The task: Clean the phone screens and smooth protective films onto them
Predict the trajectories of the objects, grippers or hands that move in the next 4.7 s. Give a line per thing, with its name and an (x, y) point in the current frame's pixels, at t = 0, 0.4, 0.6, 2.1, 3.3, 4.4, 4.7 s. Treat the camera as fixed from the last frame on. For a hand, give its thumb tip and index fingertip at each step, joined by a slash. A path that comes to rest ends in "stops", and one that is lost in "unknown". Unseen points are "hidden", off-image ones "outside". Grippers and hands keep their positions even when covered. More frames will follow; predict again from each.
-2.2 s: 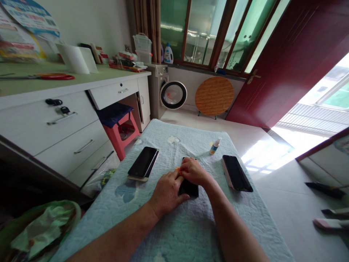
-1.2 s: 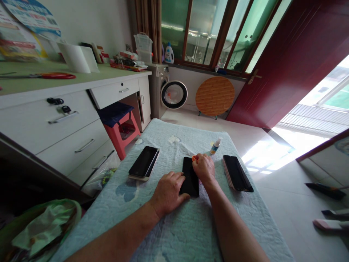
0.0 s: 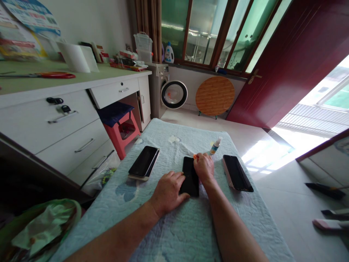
orange cleaning cloth: (196, 158) (194, 161) (185, 164) (190, 163) (191, 166) (184, 168) (185, 171)
left hand: (188, 197)/(187, 180) (189, 196)/(187, 180) (190, 196)/(187, 181) (190, 197)/(187, 181) (190, 196)/(187, 182) (192, 196)/(187, 182) (191, 195)/(186, 165)
right hand: (197, 157)/(196, 159) (195, 162)/(194, 161) (188, 165)/(184, 165) (192, 165)/(191, 165) (192, 168)/(191, 168) (187, 168)/(186, 170) (182, 171)/(183, 174)

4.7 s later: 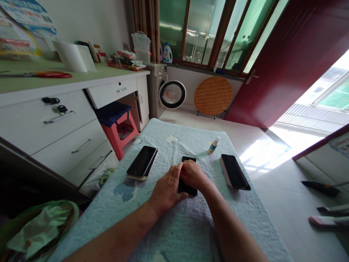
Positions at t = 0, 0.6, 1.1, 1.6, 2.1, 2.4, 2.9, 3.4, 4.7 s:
orange cleaning cloth: (183, 171) (184, 178) (195, 172) (195, 173) (189, 180) (189, 185) (189, 195) (194, 182) (189, 192)
left hand: (189, 194)/(184, 165) (187, 194)/(182, 164) (188, 195)/(184, 178) (190, 195)/(185, 177) (189, 194)/(186, 178) (188, 194)/(183, 169) (191, 195)/(185, 177) (190, 196)/(185, 176) (188, 194)/(186, 181)
right hand: (181, 170)/(181, 173) (185, 177)/(183, 179) (192, 167)/(192, 169) (193, 170)/(193, 171) (189, 175)/(187, 176) (181, 175)/(182, 179) (182, 185)/(182, 186) (193, 177)/(192, 178) (185, 185)/(184, 187)

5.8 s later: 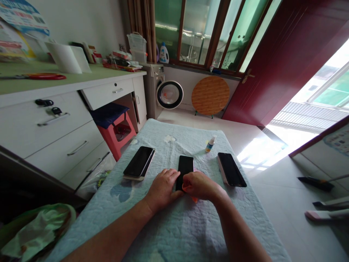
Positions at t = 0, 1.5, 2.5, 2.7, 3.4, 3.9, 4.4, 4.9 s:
orange cleaning cloth: (193, 195) (190, 180) (190, 176) (192, 175) (196, 185) (191, 192) (193, 196) (190, 201)
right hand: (188, 188)/(187, 192) (189, 173)/(188, 176) (189, 171)/(190, 174) (190, 169)/(191, 171) (192, 176)/(192, 179) (188, 184)/(187, 187) (189, 187)/(189, 190) (183, 189)/(182, 190)

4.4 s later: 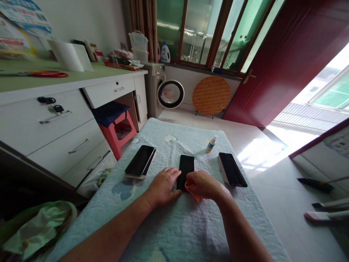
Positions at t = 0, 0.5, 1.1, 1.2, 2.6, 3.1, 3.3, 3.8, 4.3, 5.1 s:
orange cleaning cloth: (194, 195) (191, 200) (189, 198) (189, 198) (191, 196) (192, 201) stops
left hand: (181, 192)/(182, 174) (175, 185)/(183, 175) (176, 185)/(183, 174) (177, 186)/(183, 174) (180, 190)/(183, 174) (177, 190)/(182, 173) stops
right hand: (190, 187)/(190, 189) (184, 188)/(183, 189) (186, 188)/(185, 189) (187, 188)/(186, 190) (188, 186)/(186, 185) (184, 186)/(182, 182) (184, 186)/(181, 181) (182, 185)/(180, 181) stops

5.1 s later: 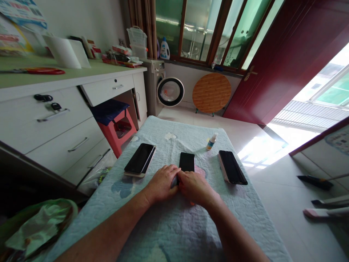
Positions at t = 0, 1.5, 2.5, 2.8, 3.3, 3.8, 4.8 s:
orange cleaning cloth: (191, 201) (193, 201) (193, 202) (190, 202) (201, 202) (205, 198) (200, 187)
left hand: (178, 187)/(183, 172) (179, 186)/(183, 171) (177, 180)/(182, 171) (174, 182)/(182, 172) (180, 191)/(182, 170) (183, 190)/(182, 170) (185, 190)/(183, 171)
right hand: (182, 182)/(178, 178) (186, 183)/(183, 182) (184, 184)/(181, 182) (178, 182)/(177, 178) (193, 186)/(191, 185) (200, 182)/(197, 183) (194, 169)/(193, 170)

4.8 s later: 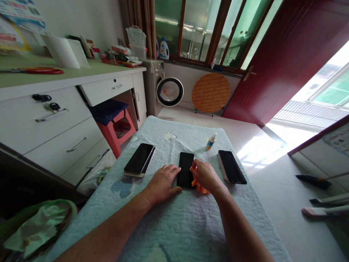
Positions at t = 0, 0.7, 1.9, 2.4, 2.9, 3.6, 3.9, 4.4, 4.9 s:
orange cleaning cloth: (200, 186) (197, 175) (197, 175) (196, 171) (196, 171) (199, 182) (200, 185) (198, 178) (197, 176)
right hand: (193, 169)/(193, 170) (195, 163)/(195, 165) (196, 162)/(195, 164) (196, 160)/(196, 162) (196, 161)/(195, 162) (196, 169)/(195, 171) (196, 172)/(195, 173) (196, 164)/(196, 165) (196, 162)/(195, 165)

